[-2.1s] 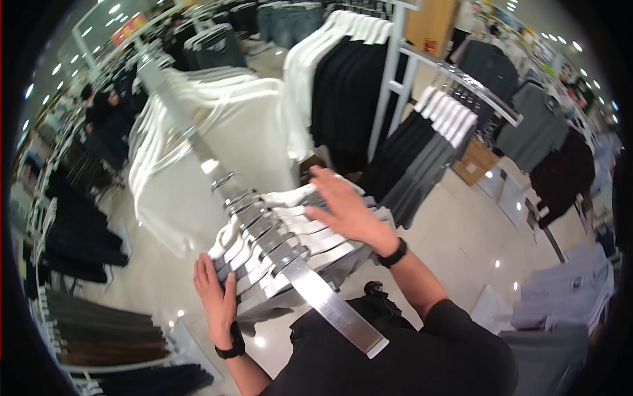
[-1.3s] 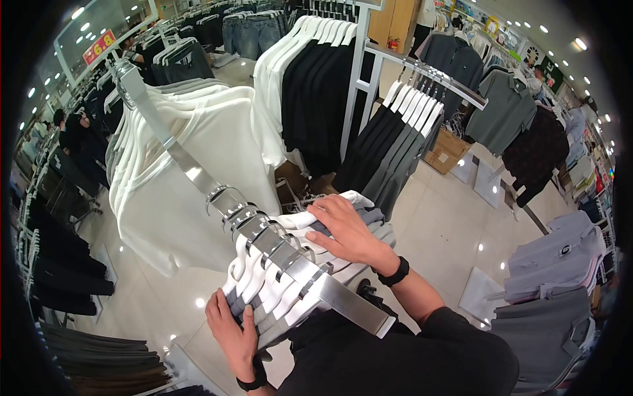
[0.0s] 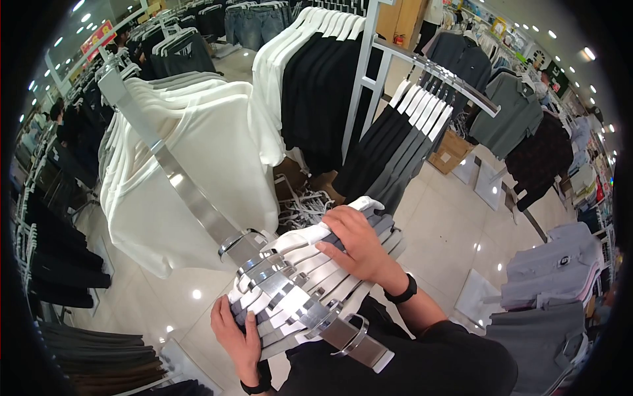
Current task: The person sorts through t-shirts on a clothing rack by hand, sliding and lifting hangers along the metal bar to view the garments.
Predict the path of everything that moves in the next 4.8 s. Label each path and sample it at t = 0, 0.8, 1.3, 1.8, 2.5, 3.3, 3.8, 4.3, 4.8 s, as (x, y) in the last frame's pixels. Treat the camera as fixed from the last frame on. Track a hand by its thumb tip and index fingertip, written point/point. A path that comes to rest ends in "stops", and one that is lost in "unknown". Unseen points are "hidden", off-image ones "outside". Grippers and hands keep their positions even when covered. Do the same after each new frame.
white patterned collared shirt on hanger: (302, 238) (298, 239) (294, 246) (289, 250) (302, 259) (292, 255) (293, 243) (285, 249) (282, 252)
blue-gray t-shirt on hanger: (307, 252) (301, 256) (301, 262) (300, 265) (306, 288) (296, 283) (298, 260) (293, 266) (292, 272)
blue-gray t-shirt on hanger: (312, 264) (311, 264) (309, 271) (309, 272) (319, 286) (312, 279) (308, 263) (298, 274) (294, 281)
blue-gray t-shirt on hanger: (316, 274) (318, 275) (315, 281) (316, 282) (329, 292) (323, 286) (315, 271) (304, 284) (301, 292)
gray t-shirt on hanger: (321, 285) (323, 287) (321, 293) (325, 294) (338, 306) (331, 300) (321, 285) (312, 298) (308, 317)
gray t-shirt on hanger: (327, 296) (332, 297) (329, 302) (334, 303) (350, 313) (342, 306) (330, 294) (319, 309) (317, 328)
gray t-shirt on hanger: (334, 308) (343, 309) (338, 313) (344, 313) (362, 319) (354, 312) (341, 305) (326, 322) (326, 340)
left hand: (250, 314)/(224, 297) (229, 317)/(218, 307) (229, 314)/(218, 306) (230, 322)/(218, 313) (238, 340)/(226, 334) (230, 329)/(222, 322) (220, 322)/(210, 310) (219, 329)/(212, 311) (222, 358)/(209, 341)
right hand: (321, 248)/(324, 219) (342, 233)/(341, 206) (343, 234)/(344, 211) (337, 233)/(335, 214) (347, 244)/(339, 216) (340, 235)/(333, 213) (337, 223)/(335, 204) (339, 231)/(340, 209) (337, 230)/(338, 207)

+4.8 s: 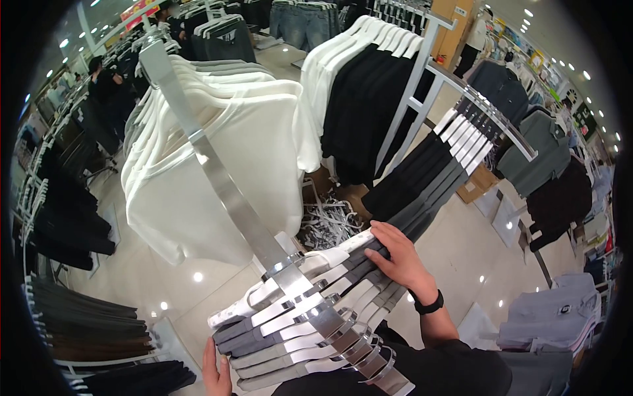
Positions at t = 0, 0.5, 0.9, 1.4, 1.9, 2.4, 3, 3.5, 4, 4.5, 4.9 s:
white patterned collared shirt on hanger: (307, 265) (302, 266) (291, 277) (281, 271) (262, 251) (270, 206) stops
blue-gray t-shirt on hanger: (312, 285) (309, 284) (297, 298) (297, 298) (293, 296) (299, 298) (290, 287) (263, 275) (269, 225) stops
blue-gray t-shirt on hanger: (316, 298) (316, 300) (299, 315) (299, 315) (299, 315) (299, 315) (299, 315) (297, 311) (307, 304) (303, 290) (302, 285)
blue-gray t-shirt on hanger: (321, 310) (322, 311) (312, 322) stops
left hand: (225, 359)/(214, 340) (223, 317)/(225, 311) (239, 323)/(231, 308) (226, 310)/(217, 311) (202, 288)/(180, 275) (243, 342)/(237, 332) (238, 326)/(226, 315) (205, 292)/(186, 283) (252, 347)/(244, 334) (244, 322)/(235, 312) (242, 316)/(233, 308)
right hand: (368, 253)/(372, 229) (360, 251)/(366, 226) (359, 250)/(367, 227) (358, 249)/(363, 228) (359, 260)/(362, 239) (364, 254)/(370, 232) (356, 249)/(375, 222) (350, 268)/(348, 250) (358, 269)/(357, 253) (353, 266)/(355, 245) (352, 263)/(356, 239)

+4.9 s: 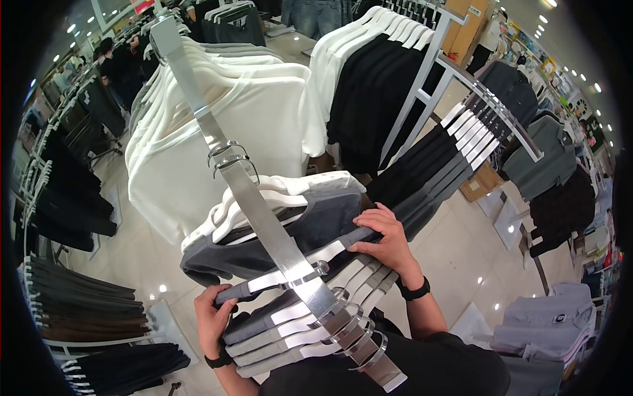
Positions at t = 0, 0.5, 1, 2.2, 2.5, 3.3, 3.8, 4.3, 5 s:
blue-gray t-shirt on hanger: (299, 267) (283, 238) (274, 210) stops
blue-gray t-shirt on hanger: (309, 302) (306, 297) (304, 300) (292, 249) (286, 245) (278, 216) stops
gray t-shirt on hanger: (315, 319) (315, 319) (315, 319) (315, 319) (308, 311) (310, 306) (294, 270) (283, 257) (283, 226)
gray t-shirt on hanger: (321, 333) (321, 333) (321, 333) (321, 333) (321, 333) (321, 333) (321, 333) (306, 318) (308, 313)
left hand: (237, 297)/(229, 288) (206, 276)/(194, 270) (249, 341)/(242, 324) (222, 280)/(216, 276) (213, 278)/(204, 272) (254, 339)/(244, 320) (231, 298)/(218, 294) (211, 297)/(194, 289) (263, 340)/(249, 322)
right hand: (351, 248)/(356, 224) (353, 261)/(356, 245) (354, 274)/(353, 255) (347, 239)/(355, 218) (350, 259)/(355, 242) (362, 276)/(361, 259) (349, 253)/(357, 229) (363, 294)/(355, 277) (365, 290)/(360, 274)

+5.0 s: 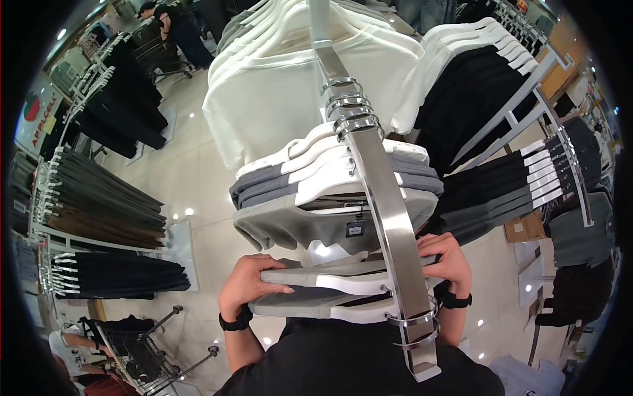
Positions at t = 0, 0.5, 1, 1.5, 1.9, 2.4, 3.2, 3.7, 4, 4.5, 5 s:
gray t-shirt on hanger: (348, 280) (345, 272) (336, 230) (353, 200) stops
gray t-shirt on hanger: (351, 309) (351, 309) (351, 294) (356, 295) (351, 283) (363, 228) (367, 235) (364, 236) (360, 233) (359, 234) (337, 232)
left hand: (290, 291)/(283, 269) (287, 279)/(278, 258) (265, 237)/(249, 226) (295, 316)/(292, 292) (291, 292)/(285, 266) (280, 246)/(267, 232) (294, 240)/(279, 224) (297, 244)/(273, 231) (292, 248)/(268, 234) (295, 239)/(274, 225) (301, 242)/(277, 234)
right hand: (411, 277)/(412, 260) (409, 275)/(412, 257) (407, 273)/(409, 250) (416, 312)/(402, 287) (410, 296)/(405, 270) (380, 232)/(397, 212) (371, 238)/(391, 222) (375, 244)/(399, 226) (367, 242)/(394, 221) (384, 234)/(413, 217) (384, 230)/(409, 213)

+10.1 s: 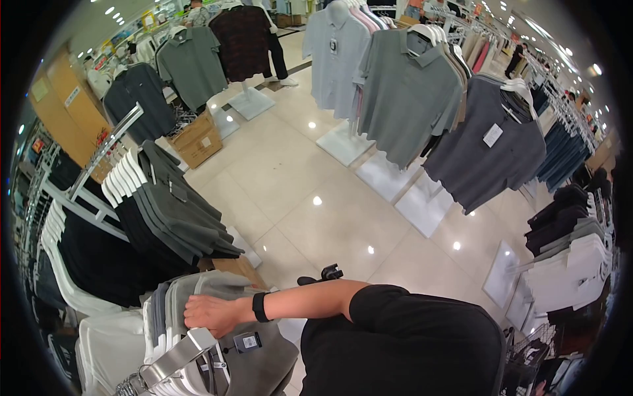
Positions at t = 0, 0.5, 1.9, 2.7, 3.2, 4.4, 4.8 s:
gray t-shirt on hanger: hidden hidden (205, 345) (205, 345) (205, 345) (241, 328) (240, 327)
gray t-shirt on hanger: hidden (239, 341) (201, 322) (211, 329) (238, 320) stops

